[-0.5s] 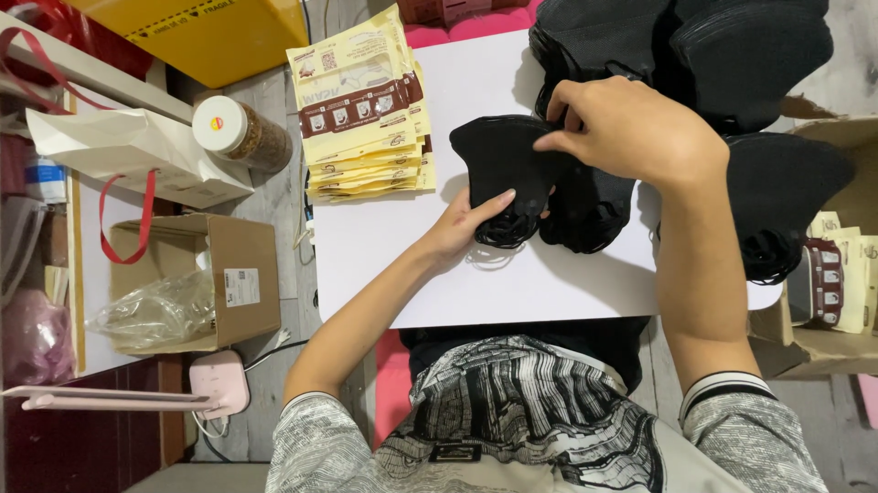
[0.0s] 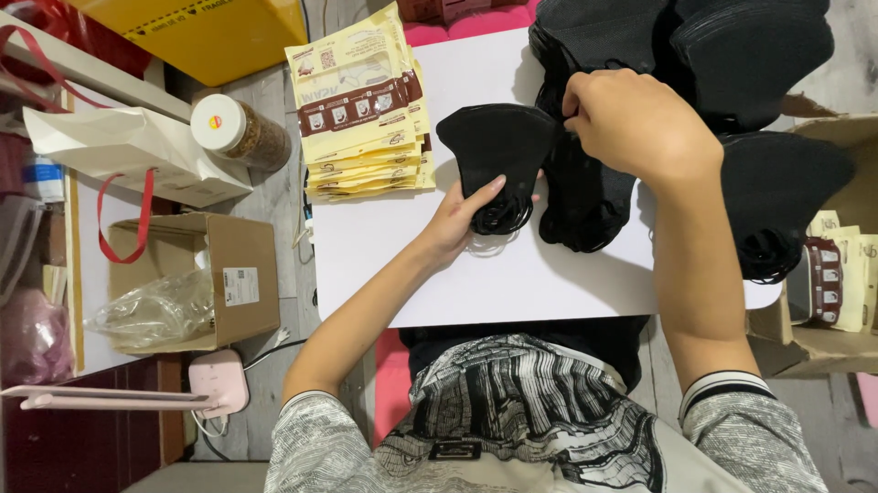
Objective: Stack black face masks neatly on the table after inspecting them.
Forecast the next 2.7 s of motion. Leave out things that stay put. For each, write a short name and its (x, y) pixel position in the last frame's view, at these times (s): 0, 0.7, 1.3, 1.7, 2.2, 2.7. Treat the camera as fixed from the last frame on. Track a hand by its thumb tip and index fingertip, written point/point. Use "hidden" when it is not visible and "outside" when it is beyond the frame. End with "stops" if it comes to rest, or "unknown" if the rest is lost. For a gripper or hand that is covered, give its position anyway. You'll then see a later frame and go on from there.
left hand: (504, 180)/(524, 164) (501, 178)/(520, 164) (497, 178)/(506, 163) (496, 177)/(505, 163) (498, 179)/(509, 165) (499, 176)/(513, 162)
right hand: (579, 123)/(575, 118) (585, 132)/(568, 127) (572, 137)/(562, 129) (572, 131)/(560, 128) (571, 131)/(565, 124) (568, 126)/(566, 125)

